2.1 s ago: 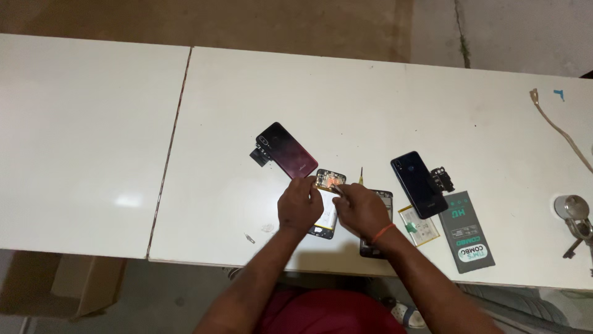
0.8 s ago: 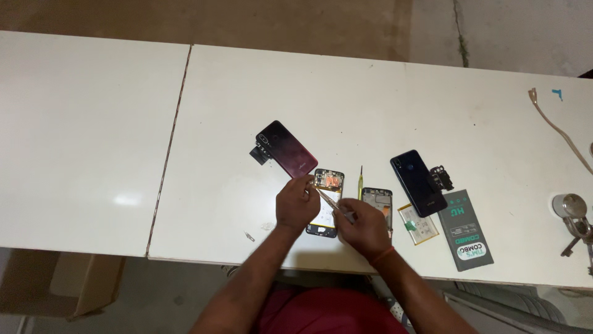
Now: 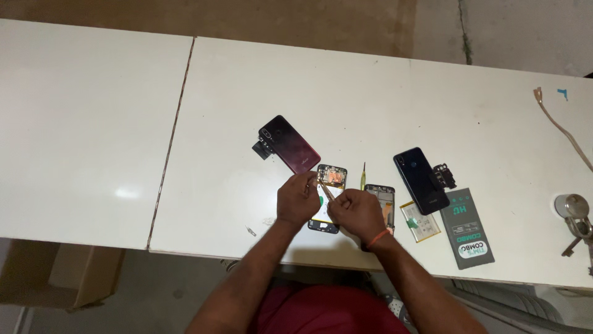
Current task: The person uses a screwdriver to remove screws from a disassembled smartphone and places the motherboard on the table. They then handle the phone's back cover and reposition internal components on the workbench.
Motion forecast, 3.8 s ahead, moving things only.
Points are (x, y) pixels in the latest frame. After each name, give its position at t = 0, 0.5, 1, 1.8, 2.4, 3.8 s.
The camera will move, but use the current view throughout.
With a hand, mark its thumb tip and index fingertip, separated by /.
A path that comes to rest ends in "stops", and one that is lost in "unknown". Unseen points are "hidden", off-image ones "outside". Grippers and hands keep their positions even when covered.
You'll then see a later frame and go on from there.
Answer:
left hand: (314, 181)/(315, 173) (314, 182)/(314, 174) (314, 181)/(315, 173) (313, 181)/(314, 170) (318, 171)/(317, 161) (318, 191)/(314, 167)

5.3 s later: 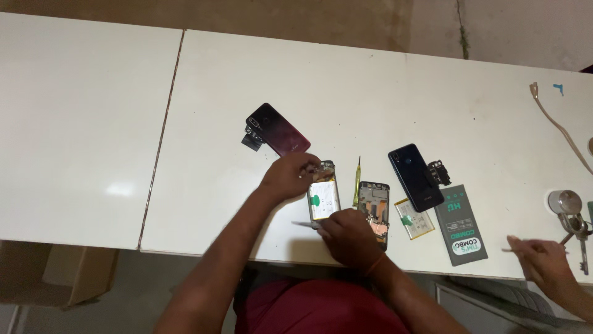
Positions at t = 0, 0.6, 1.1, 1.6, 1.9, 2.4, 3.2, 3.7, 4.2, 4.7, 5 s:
metal tweezers: (309, 225) (342, 175) (330, 175) (328, 184) (337, 176) (322, 191) hidden hidden (322, 184) (328, 186) (328, 191)
right hand: (319, 233)/(323, 229) (335, 188)/(339, 181) (330, 195)/(333, 179) (329, 194)/(322, 177) (344, 190)/(343, 174) (323, 195)/(313, 174) (324, 199)/(316, 182) (326, 199)/(317, 182) (326, 195)/(312, 180) (320, 195)/(317, 171) (321, 199)/(327, 181)

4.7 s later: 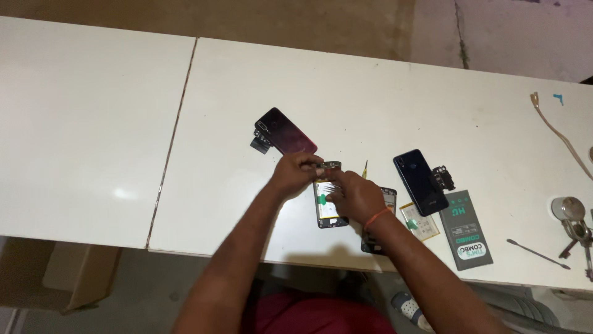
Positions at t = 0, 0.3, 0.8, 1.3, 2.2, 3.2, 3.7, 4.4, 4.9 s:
metal tweezers: (335, 188) (334, 194) (354, 179) (352, 173) (355, 177) hidden hidden (309, 233) (309, 233)
motherboard with copper foil: (328, 167) (326, 169) (327, 169) (328, 168) (301, 159) (265, 177) stops
motherboard with pinkish copper shield: hidden hidden hidden hidden hidden (377, 228) (377, 228) (379, 230) (372, 181)
left hand: (322, 172)/(322, 163) (322, 168)/(322, 159) (320, 167)/(320, 159) (329, 174)/(323, 162) (301, 163)/(297, 151) (256, 167)/(256, 164) (256, 180)/(254, 163) (314, 186)/(312, 174) (327, 192)/(327, 176)
right hand: (326, 197)/(324, 174) (328, 201)/(333, 184) (342, 178)/(344, 173) (338, 175)/(343, 175) (343, 180)/(349, 167) (304, 230)/(303, 204) (294, 204)/(297, 181) (379, 235)/(389, 225) (382, 190)/(382, 187)

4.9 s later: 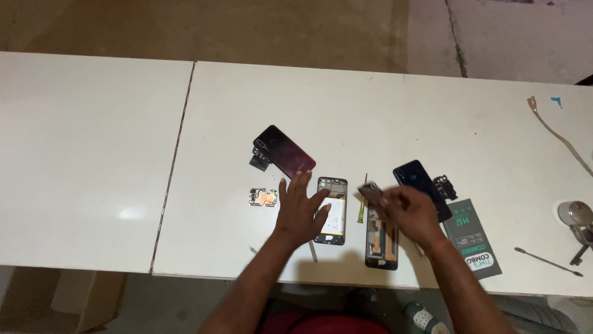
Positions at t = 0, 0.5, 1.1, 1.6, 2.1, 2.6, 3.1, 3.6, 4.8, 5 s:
motherboard with pinkish copper shield: (372, 194) (333, 180) (333, 187) stops
right hand: (384, 202)/(384, 199) (346, 180)/(342, 178) (346, 183)/(341, 181) (345, 180)/(341, 179) (343, 181)/(340, 177) (341, 181)/(343, 174) (344, 183)/(342, 177) (342, 188)/(343, 179) (339, 194)/(339, 191) (339, 192)/(338, 189)

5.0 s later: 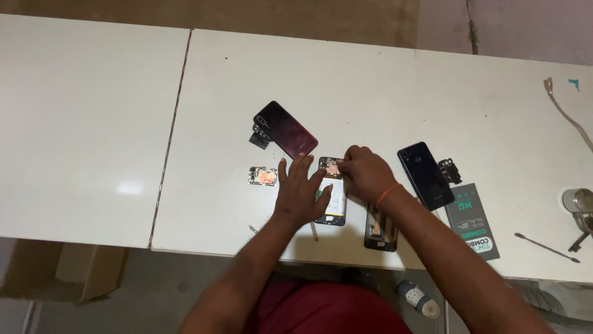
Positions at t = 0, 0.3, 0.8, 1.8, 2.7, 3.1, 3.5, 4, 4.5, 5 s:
right hand: (342, 174)/(341, 171) (350, 176)/(344, 168) (349, 193)/(342, 176) (348, 186)/(346, 182) (350, 189)/(344, 181) (352, 191)/(343, 179) (347, 188)/(343, 182) (346, 193)/(338, 178) (341, 193)/(338, 178) (339, 190)/(340, 183)

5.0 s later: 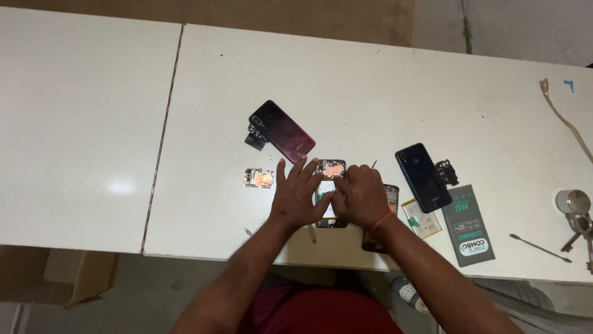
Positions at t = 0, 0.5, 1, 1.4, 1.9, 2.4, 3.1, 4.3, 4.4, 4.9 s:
right hand: (337, 194)/(338, 187) (334, 188)/(343, 185) (344, 181)/(341, 179) (341, 194)/(340, 190) (335, 197)/(327, 182) (338, 190)/(334, 187) (332, 188)/(333, 187) (336, 191)/(323, 178) (337, 193)/(325, 179) (334, 191)/(336, 189)

